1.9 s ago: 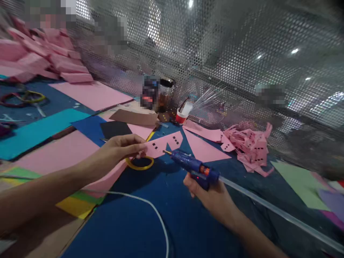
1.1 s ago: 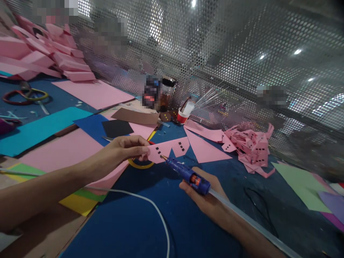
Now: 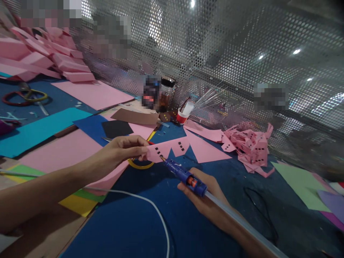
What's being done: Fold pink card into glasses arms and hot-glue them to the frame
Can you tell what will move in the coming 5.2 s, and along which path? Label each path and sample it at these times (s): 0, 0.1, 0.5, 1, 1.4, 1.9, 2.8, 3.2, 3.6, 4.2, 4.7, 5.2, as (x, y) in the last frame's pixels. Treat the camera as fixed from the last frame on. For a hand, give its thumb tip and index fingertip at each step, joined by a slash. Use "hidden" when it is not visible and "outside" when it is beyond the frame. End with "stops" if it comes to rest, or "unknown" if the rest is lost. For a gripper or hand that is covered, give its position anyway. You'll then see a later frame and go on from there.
pink paper glasses with black squares: (169, 147) (169, 147) (169, 147) (168, 147) (167, 144) (168, 147) (193, 170) (189, 169) stops
blue hot glue gun: (185, 177) (185, 177) (185, 177) (192, 175) (211, 160) (224, 184) (218, 213) (209, 210) (205, 209) (204, 210) (205, 213) (199, 213)
left hand: (150, 150)/(149, 154) (150, 149)/(149, 154) (149, 150)/(148, 154) (149, 149)/(147, 153) (148, 147)/(147, 152) (150, 149)/(147, 150) (175, 171)/(171, 174) (175, 176)/(169, 176) (175, 177)/(168, 177) stops
right hand: (179, 185)/(188, 189) (179, 184)/(189, 188) (179, 183)/(186, 187) (182, 184)/(187, 185) (196, 168)/(193, 168) (219, 189)/(220, 184) (210, 225)/(207, 216) (200, 222)/(200, 217) (196, 222)/(198, 217) (197, 221)/(203, 225) (197, 224)/(199, 223) (194, 226)/(198, 223)

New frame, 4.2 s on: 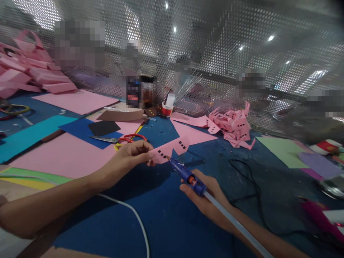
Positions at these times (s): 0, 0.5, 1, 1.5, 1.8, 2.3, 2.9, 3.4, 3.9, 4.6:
pink paper glasses with black squares: (170, 148) (170, 148) (171, 148) (171, 147) (165, 139) (155, 126) (155, 128) (157, 131) (165, 142) (176, 169)
blue hot glue gun: (188, 176) (188, 178) (185, 180) (190, 178) (210, 165) (250, 156) (256, 154) (259, 157) (255, 161) (257, 159)
left hand: (158, 153)/(154, 157) (157, 153)/(154, 157) (157, 155)/(154, 158) (157, 153)/(154, 156) (152, 146)/(148, 147) (143, 133)/(139, 132) (143, 134)/(140, 132) (143, 137)/(143, 136) (149, 145)/(149, 146) (155, 164)/(156, 165)
right hand: (182, 186)/(189, 189) (181, 188)/(185, 188) (181, 191)/(185, 190) (183, 188)/(186, 188) (199, 170)/(201, 166) (246, 161)/(250, 155) (254, 162)/(260, 157) (256, 164)/(263, 161) (255, 167)/(261, 165) (248, 161)/(244, 158)

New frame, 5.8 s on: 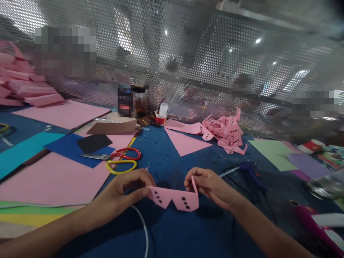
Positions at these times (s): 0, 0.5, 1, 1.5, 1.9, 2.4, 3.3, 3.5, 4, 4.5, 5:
pink paper glasses with black squares: (173, 196) (171, 187) (171, 189) (171, 188) (172, 182) (171, 177) (170, 184) (171, 184) (172, 184) (186, 161) (220, 118)
left hand: (151, 188)/(152, 193) (149, 183)/(148, 187) (150, 184)/(148, 188) (150, 184)/(148, 188) (150, 182)/(148, 185) (151, 180)/(148, 184) (153, 182)/(150, 186) (152, 182)/(150, 184) (152, 183)/(150, 186) (146, 172)/(149, 154) (146, 170)/(153, 161)
right hand: (191, 176)/(188, 180) (196, 172)/(192, 179) (193, 173)/(194, 183) (192, 172)/(194, 183) (194, 165)/(188, 160) (197, 167)/(189, 167) (191, 175)/(187, 176) (191, 174)/(188, 176) (191, 175)/(188, 177) (209, 157)/(205, 158) (238, 114)/(234, 115)

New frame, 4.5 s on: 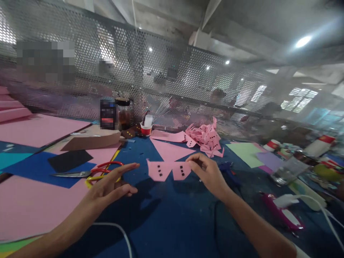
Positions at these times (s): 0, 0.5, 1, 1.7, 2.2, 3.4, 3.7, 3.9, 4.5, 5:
pink paper glasses with black squares: (171, 168) (199, 127) (199, 129) stops
left hand: (131, 182)/(135, 165) (132, 181)/(138, 172) (131, 180)/(137, 175) (135, 185)/(139, 182) (136, 190)/(139, 187) (132, 199)/(136, 195) (131, 204)/(137, 195) (132, 202)/(138, 193) (135, 195)/(139, 193) (137, 192)/(140, 187)
right hand: (189, 162)/(187, 163) (212, 123)/(210, 124) (208, 125)/(205, 126) (186, 137)/(185, 136) (164, 169)/(165, 158) (176, 175)/(175, 177) (177, 175)/(176, 177) (177, 176)/(175, 176) (165, 172)/(165, 169) (142, 184)/(142, 180)

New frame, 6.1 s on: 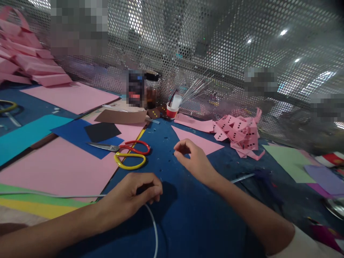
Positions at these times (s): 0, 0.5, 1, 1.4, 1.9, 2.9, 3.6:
left hand: (162, 187)/(159, 200) (163, 199)/(161, 204) (163, 201)/(162, 205) stops
right hand: (176, 153)/(176, 151) (174, 142)/(167, 143) (155, 127)/(151, 127) (148, 123)/(149, 126) (148, 123)/(149, 121) stops

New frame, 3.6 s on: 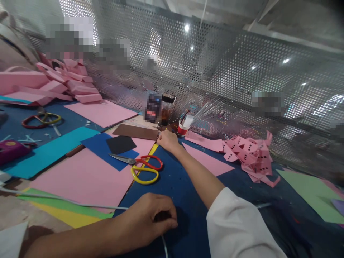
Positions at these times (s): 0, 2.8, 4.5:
left hand: (175, 224)/(174, 227) (175, 227)/(175, 229) (179, 194)/(173, 191)

